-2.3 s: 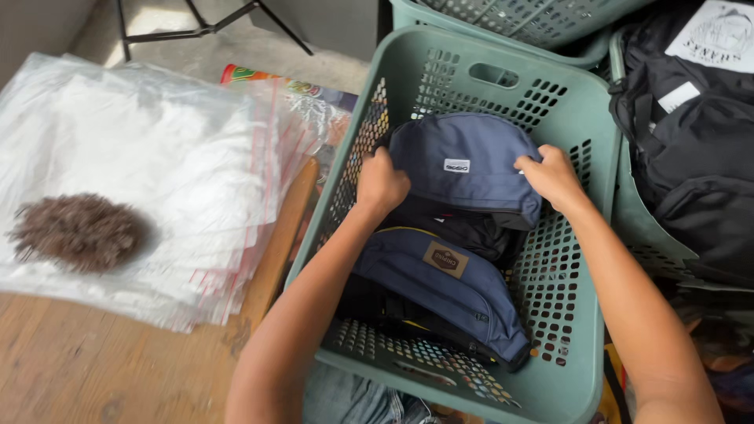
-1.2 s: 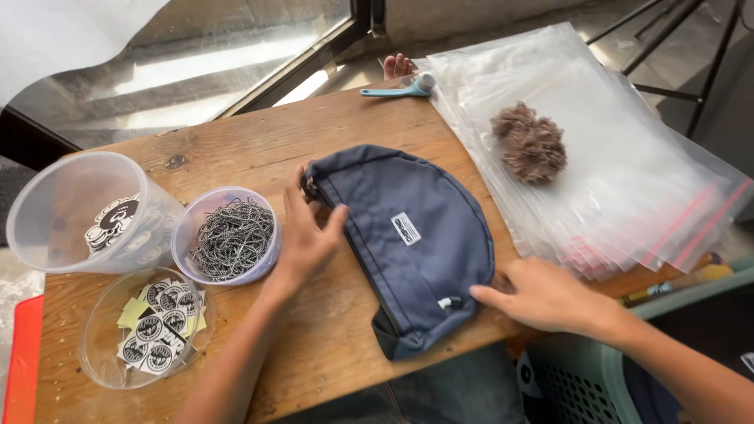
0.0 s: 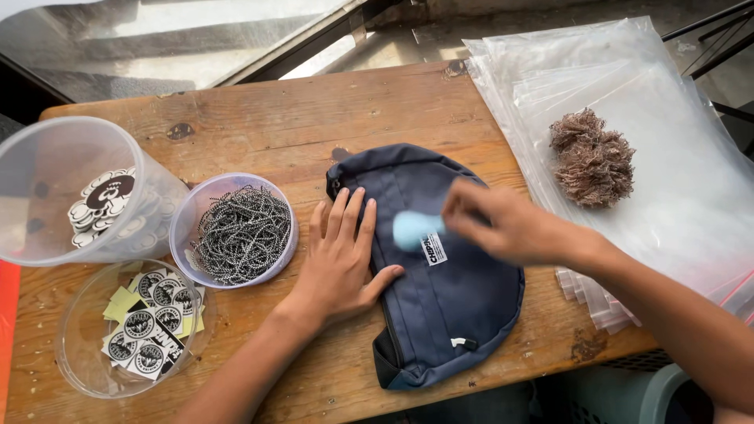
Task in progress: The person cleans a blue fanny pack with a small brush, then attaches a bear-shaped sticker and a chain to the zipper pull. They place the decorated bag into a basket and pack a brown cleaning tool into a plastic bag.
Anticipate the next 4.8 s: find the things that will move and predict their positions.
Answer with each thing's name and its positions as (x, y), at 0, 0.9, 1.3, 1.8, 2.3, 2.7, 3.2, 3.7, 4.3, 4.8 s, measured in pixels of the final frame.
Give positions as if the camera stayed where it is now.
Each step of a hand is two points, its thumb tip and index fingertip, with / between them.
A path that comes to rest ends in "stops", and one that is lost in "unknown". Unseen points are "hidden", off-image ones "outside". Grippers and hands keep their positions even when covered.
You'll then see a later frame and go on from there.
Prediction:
small light blue brush: (434, 225) (446, 368) (426, 341) (391, 207) (411, 232) (446, 350) (395, 196) (394, 220) (465, 333) (466, 268)
left hand: (404, 270)/(374, 204) (375, 260)/(367, 207) (376, 263)/(361, 211) (372, 261)/(360, 211) (372, 257)/(360, 210) (376, 257)/(365, 211) (374, 261)/(364, 210) (374, 262)/(365, 213) (374, 260)/(381, 229) (430, 309)/(411, 315)
right hand: (453, 225)/(447, 217) (469, 364)/(473, 360) (447, 333)/(434, 329) (410, 208)/(409, 201) (426, 241)/(431, 229) (465, 354)/(466, 349) (397, 222)/(412, 191) (414, 233)/(405, 216) (485, 341)/(478, 327) (471, 280)/(475, 265)

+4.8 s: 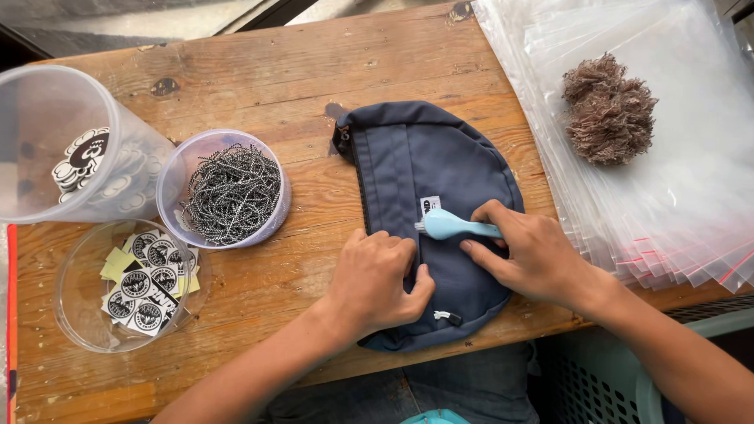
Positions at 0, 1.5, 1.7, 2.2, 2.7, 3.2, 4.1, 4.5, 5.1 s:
small light blue brush: (462, 226) (443, 172) (438, 133) (463, 277) (476, 321) (507, 307) (510, 194) (482, 166) (495, 137)
left hand: (424, 269)/(405, 275) (410, 274)/(391, 280) (410, 275)/(392, 278) (410, 264)/(397, 270) (412, 269)/(398, 269) (435, 282)/(411, 265) (444, 284)/(433, 214) (442, 284)/(419, 215) (444, 284)/(424, 216)
right hand: (469, 241)/(474, 225) (451, 170)/(452, 167) (443, 138)/(454, 131) (474, 287)/(469, 280) (482, 324)/(481, 323) (517, 316)/(510, 304) (517, 203)/(517, 199) (489, 172)/(499, 169) (500, 143)/(514, 136)

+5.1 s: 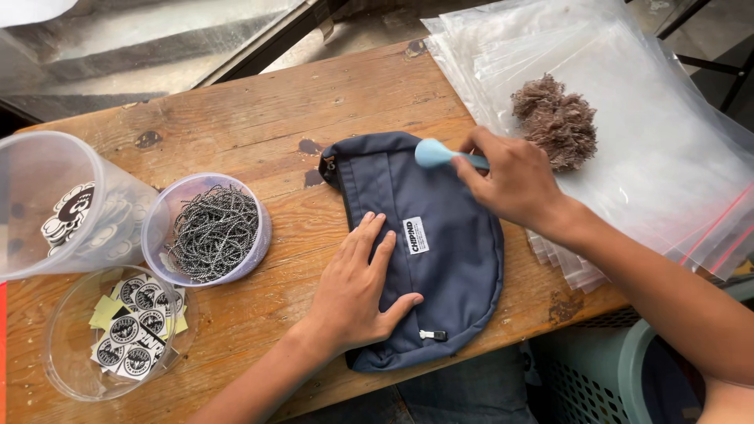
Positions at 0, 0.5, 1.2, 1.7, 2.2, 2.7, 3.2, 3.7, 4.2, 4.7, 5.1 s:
blue fanny pack with white label: (418, 245) (418, 245) (418, 254) (416, 253) (419, 250) (417, 252) (419, 251) (423, 253) (431, 260) (425, 262) (423, 261)
small light blue brush: (451, 157) (530, 201) (487, 263) (495, 243) (465, 139) (524, 293) (531, 259) (547, 262) (516, 244) (505, 246) (502, 248)
left hand: (420, 298)/(393, 235) (420, 297)/(395, 238) (433, 160)/(445, 149) (431, 156)/(438, 149) (431, 153)/(440, 153) (426, 150)/(433, 152) (425, 148)/(433, 148) (426, 150)/(433, 148) (461, 180)/(487, 154) (481, 188)/(467, 183) (488, 193)/(469, 164)
right hand: (456, 162)/(468, 155) (539, 210)/(548, 206) (489, 273)/(509, 265) (495, 263)/(510, 258) (481, 147)/(465, 136) (539, 306)/(521, 295) (545, 280)/(536, 261) (538, 290)/(560, 290) (499, 261)/(520, 258) (493, 265)/(515, 262) (495, 266)/(511, 263)

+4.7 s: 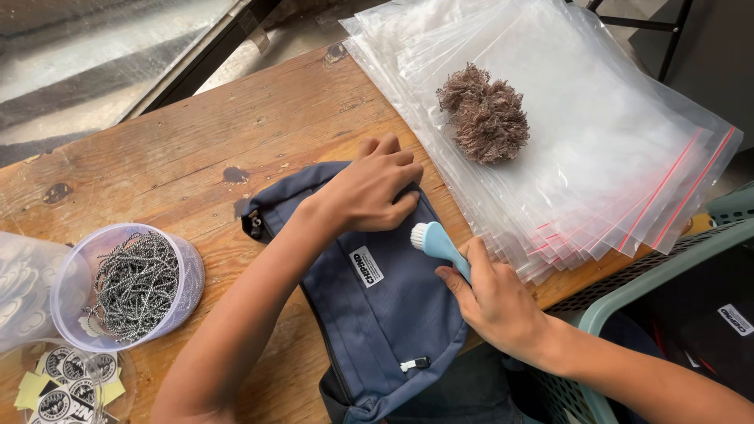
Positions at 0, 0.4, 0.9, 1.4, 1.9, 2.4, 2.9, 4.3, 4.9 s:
blue fanny pack with white label: (371, 280) (372, 277) (366, 282) (367, 278) (367, 278) (367, 278) (362, 322) (333, 282) (333, 282)
small light blue brush: (450, 252) (447, 255) (399, 236) (319, 178) (399, 403) (439, 327) (493, 268) (375, 198) (358, 343)
left hand: (414, 198)/(400, 193) (423, 201)/(402, 172) (299, 278)/(288, 246) (297, 279)/(281, 253) (295, 281)/(283, 256) (275, 293)/(288, 258) (255, 317)/(290, 269) (284, 293)/(275, 262) (309, 300)/(293, 269)
right hand: (440, 273)/(462, 267) (441, 275)/(458, 270) (403, 255)/(413, 238) (331, 187)/(328, 168) (417, 410)/(409, 399) (454, 291)/(454, 305) (455, 267)/(479, 255) (382, 205)/(381, 181) (367, 349)/(360, 346)

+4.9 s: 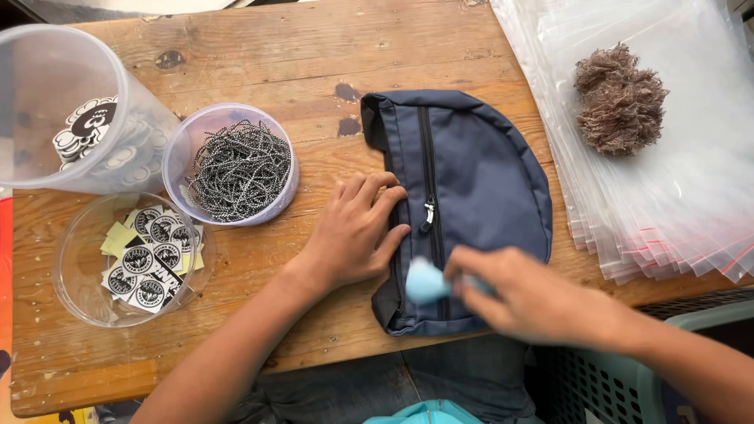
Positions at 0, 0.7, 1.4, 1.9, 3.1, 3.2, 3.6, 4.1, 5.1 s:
small light blue brush: (449, 284) (443, 214) (446, 118) (490, 249) (487, 247) (476, 300) (511, 286) (544, 201) (517, 141)
left hand: (407, 231)/(401, 197) (399, 254)/(388, 205) (401, 260)/(403, 191) (406, 259)/(426, 181) (427, 264)/(425, 188) (427, 263)/(425, 187) (425, 261)/(438, 193) stops
right hand: (458, 292)/(450, 287) (458, 225)/(450, 213) (459, 128)/(455, 117) (512, 245)/(496, 250) (499, 259)/(498, 252) (489, 308)/(482, 303) (525, 297)/(518, 288) (556, 216)/(555, 208) (525, 153)/(533, 144)

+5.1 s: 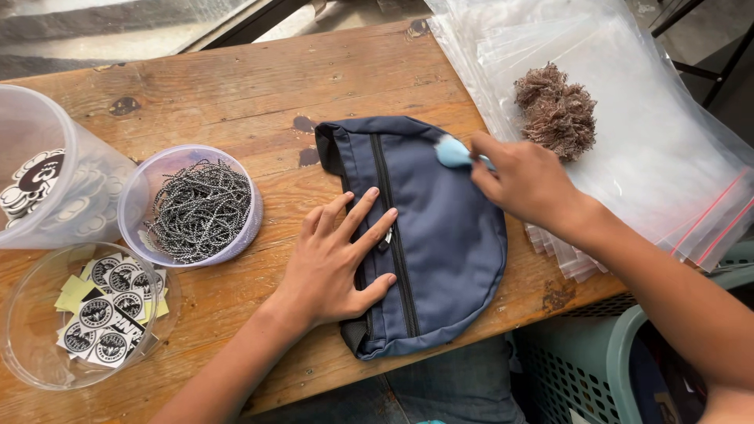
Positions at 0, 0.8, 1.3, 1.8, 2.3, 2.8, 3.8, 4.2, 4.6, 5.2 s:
blue fanny pack with white label: (421, 233) (421, 233) (421, 233) (421, 233) (421, 233) (421, 233) (406, 202) (417, 242) stops
small light blue brush: (468, 157) (424, 185) (371, 143) (440, 339) (479, 328) (372, 241) (473, 128) (472, 181) (411, 64) (372, 28)
left hand: (393, 279)/(397, 213) (394, 285)/(368, 212) (359, 258)/(355, 208) (361, 257)/(357, 212) (362, 255)/(377, 214) (308, 206)/(330, 188) (294, 244)/(312, 234) (337, 240)/(349, 240) (302, 225)/(322, 220) (102, 193)/(146, 203)
right hand: (477, 168)/(483, 158) (435, 195)/(431, 178) (382, 152)/(379, 142) (453, 342)/(445, 338) (497, 349)/(481, 323) (368, 263)/(391, 244) (449, 191)/(476, 176) (469, 205)/(487, 194) (434, 75)/(429, 64) (380, 28)/(372, 10)

